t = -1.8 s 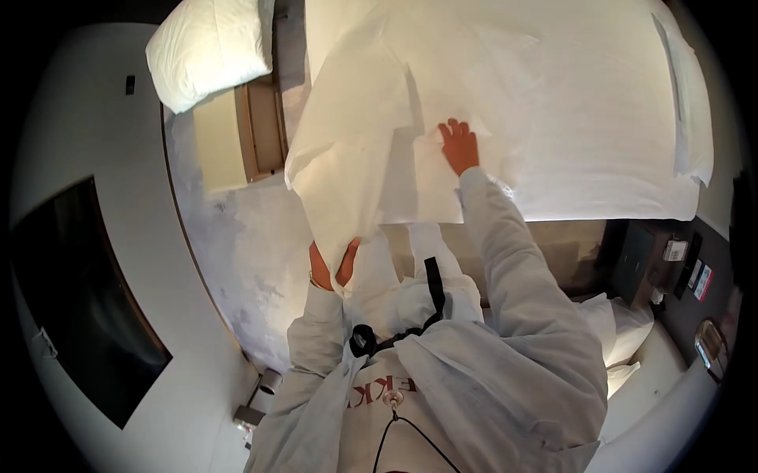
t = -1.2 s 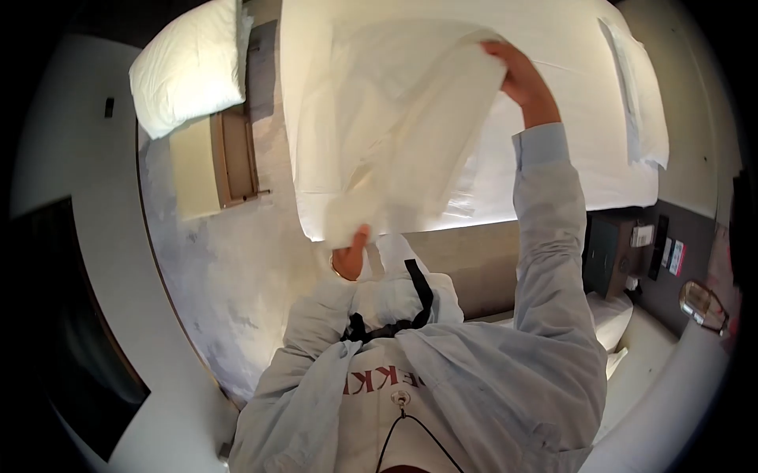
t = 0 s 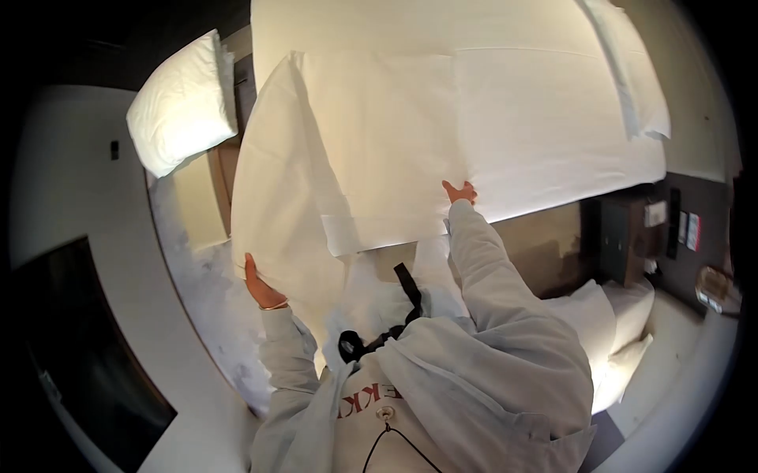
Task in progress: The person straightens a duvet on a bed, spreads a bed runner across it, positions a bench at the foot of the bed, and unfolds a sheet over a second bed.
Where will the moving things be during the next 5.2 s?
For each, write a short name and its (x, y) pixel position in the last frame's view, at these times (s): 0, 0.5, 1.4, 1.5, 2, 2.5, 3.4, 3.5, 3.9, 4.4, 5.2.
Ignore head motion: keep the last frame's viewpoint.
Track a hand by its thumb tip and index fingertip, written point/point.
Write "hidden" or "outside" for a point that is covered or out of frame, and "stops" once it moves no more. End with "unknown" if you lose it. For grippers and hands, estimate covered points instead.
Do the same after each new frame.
white bed sheet: (349, 166) (395, 162) (465, 174) (472, 171) (472, 171) (492, 173) (495, 180) (515, 168) (666, 131) (504, 141) (504, 141)
left hand: (249, 257)/(259, 240) (300, 222)/(301, 213) (335, 243)/(328, 227) (378, 226)/(375, 208) (521, 216)/(524, 210) (570, 204)/(568, 199) (552, 194)/(545, 194) (586, 159)/(577, 158) (726, 170)/(727, 158) (686, 148)/(683, 139) (592, 261)/(585, 253)
right hand: (446, 180)/(469, 182) (534, 106)/(534, 115) (575, 214)/(580, 200) (576, 210)/(583, 197) (584, 167)/(590, 159) (571, 212)/(567, 203) (610, 222)/(603, 219) (633, 188)/(629, 182) (725, 164)/(726, 160) (679, 143)/(679, 136) (623, 222)/(614, 221)

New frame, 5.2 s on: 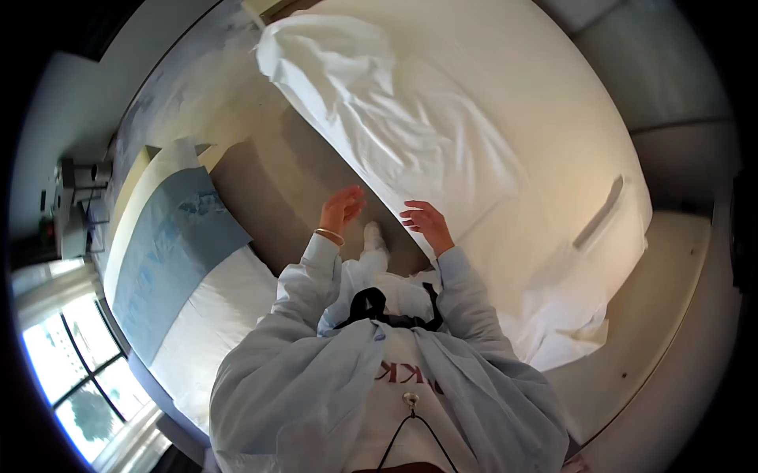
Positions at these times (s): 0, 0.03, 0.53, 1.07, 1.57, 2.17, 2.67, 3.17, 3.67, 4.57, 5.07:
white bed sheet: (444, 177) (444, 177) (444, 177) (444, 177) (324, 70) outside (350, 61) (348, 61) (358, 52) outside outside
left hand: (351, 198)/(355, 187) (343, 197)/(347, 185) (269, 149)/(275, 143) (270, 69)/(282, 76) (275, 50)/(276, 56) (240, 1)/(244, 5) (265, 31)/(267, 38) (274, 29)/(275, 34) (279, 24)/(282, 27) outside outside
right hand: (416, 213)/(410, 205) (407, 206)/(400, 199) (349, 69)/(351, 64) (323, 20)/(334, 12) (317, 11)/(321, 7) outside (295, 76)/(296, 81) (310, 67)/(305, 73) (303, 65)/(302, 66) outside outside

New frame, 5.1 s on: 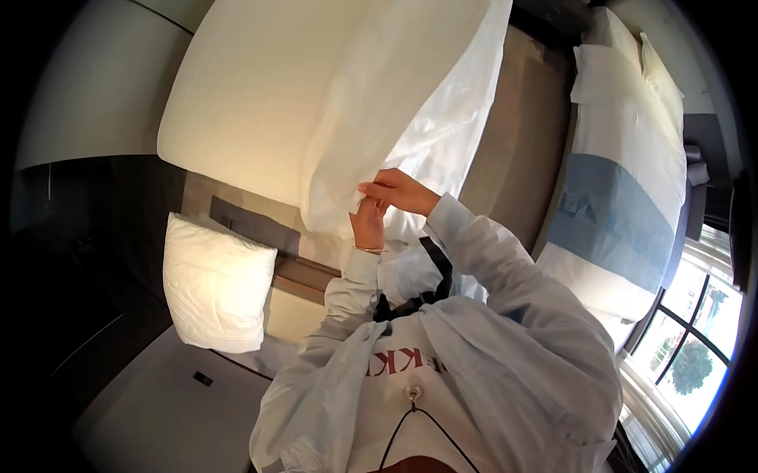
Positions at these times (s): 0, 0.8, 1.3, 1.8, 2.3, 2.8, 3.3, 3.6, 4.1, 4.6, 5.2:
white bed sheet: (409, 106) (305, 128) (344, 122) (351, 133) (343, 126) (258, 136) (166, 115) (203, 123) (173, 108) (203, 111) (177, 134)
left hand: (373, 190)/(368, 179) (165, 168)/(171, 166) (221, 176)/(222, 176) (255, 197)/(247, 193) (203, 173)/(211, 175) (124, 200)/(127, 186) (68, 183)/(75, 176) (110, 181)/(112, 183) (169, 181)/(168, 152) (141, 176)/(149, 169) (183, 273)/(183, 240)
right hand: (363, 187)/(370, 200) (365, 182)/(375, 201) (374, 188)/(378, 194) (356, 179)/(352, 192) (436, 188)/(422, 200) (303, 184)/(324, 178) (285, 113)/(289, 123) (282, 152)/(290, 151) (142, 169)/(142, 162) (235, 158)/(246, 168) (175, 282)/(194, 269)

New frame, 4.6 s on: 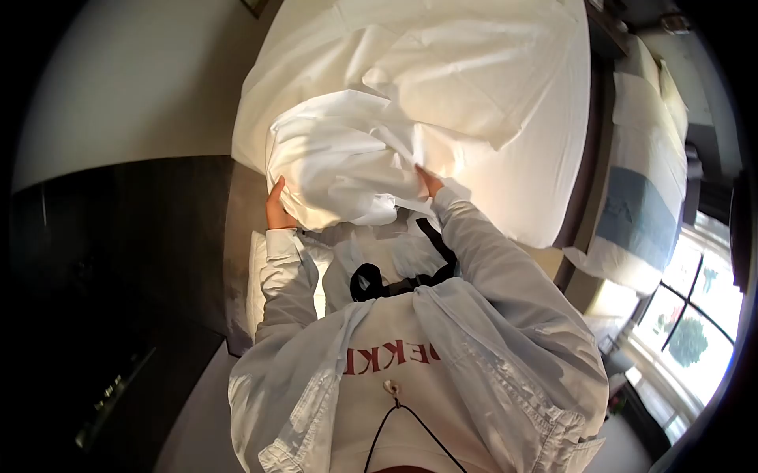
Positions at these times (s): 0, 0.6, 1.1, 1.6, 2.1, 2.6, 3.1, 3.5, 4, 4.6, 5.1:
white bed sheet: (385, 101) (474, 140) (489, 210) (535, 250) (602, 214) (622, 200) (437, 82) (437, 82) (437, 82) (437, 82) (475, 78)
left hand: (284, 179)/(290, 169) (456, 312)/(430, 273) (464, 313)/(457, 303) (539, 331)/(528, 317) (586, 284)/(580, 277) (593, 277)/(592, 276) (609, 208)/(605, 204) (634, 115)/(630, 112) (606, 69)/(601, 66) (557, 52)/(555, 55) (558, 45)/(556, 48)
right hand: (419, 165)/(416, 175) (459, 327)/(472, 304) (489, 349)/(489, 343) (557, 221)/(539, 214) (636, 237)/(629, 232) (619, 265)/(611, 266) (648, 208)/(646, 202) (668, 135)/(668, 130) (646, 67)/(644, 64) (582, 29)/(576, 20) (565, 2)/outside

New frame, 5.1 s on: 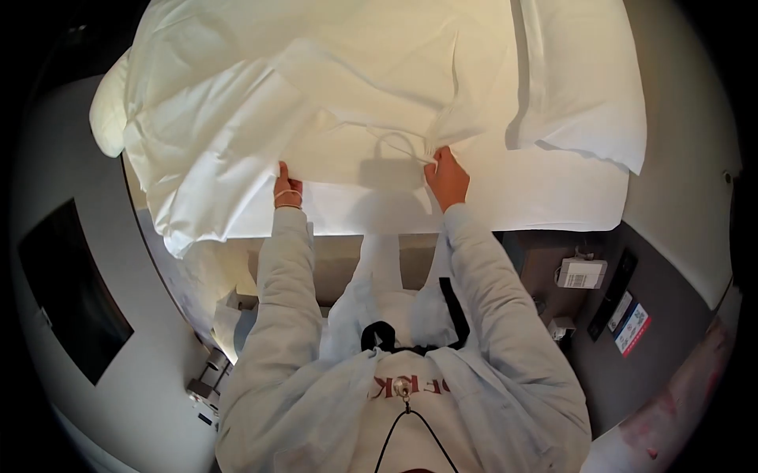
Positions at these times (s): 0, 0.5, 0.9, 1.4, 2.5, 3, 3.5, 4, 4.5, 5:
white bed sheet: (290, 106) (287, 97) (270, 124) (276, 136) (292, 49) (364, 31) (350, 83) (350, 83) (350, 83) (358, 113)
left hand: (280, 162)/(285, 164) (339, 194)/(345, 211) (401, 224)/(404, 220) (362, 208)/(366, 203) (438, 213)/(436, 205) (459, 132)/(465, 128) (439, 176)/(440, 165) (459, 158)/(458, 150) (454, 165)/(452, 155) (458, 169)/(458, 159)
right hand: (432, 164)/(438, 154) (580, 171)/(579, 167) (429, 192)/(403, 177) (478, 113)/(471, 97) (530, 52)/(522, 41) (643, 144)/(640, 140) (567, 63)/(572, 48) (569, 76)/(576, 73) (555, 57)/(559, 47) (562, 54)/(569, 49)

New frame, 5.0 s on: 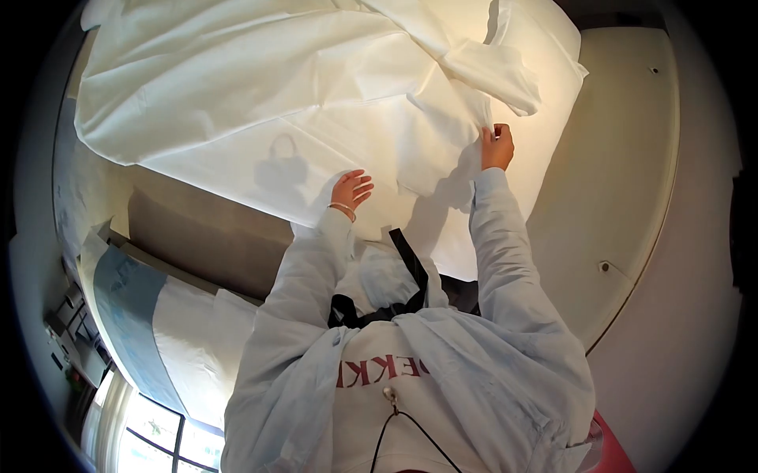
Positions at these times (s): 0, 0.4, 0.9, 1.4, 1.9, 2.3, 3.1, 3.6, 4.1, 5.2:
white bed sheet: (308, 101) (312, 110) (351, 103) (304, 139) (317, 133) (324, 132) (378, 137) (330, 10) stops
left hand: (358, 179)/(361, 172) (346, 146)/(348, 146) (294, 136)/(305, 125) (259, 284)/(267, 275) (403, 225)/(379, 195) (402, 210)/(402, 208) (480, 300)/(480, 281) (327, 239)/(332, 234) (194, 319)/(192, 338) (53, 280)/(57, 293)
right hand: (486, 130)/(495, 129) (507, 130)/(510, 134) (576, 197)/(558, 183) (431, 244)/(434, 244) (475, 152)/(483, 155) (477, 152)/(468, 161) (610, 145)/(604, 144) (519, 167)/(516, 162) (197, 351)/(199, 352) unknown

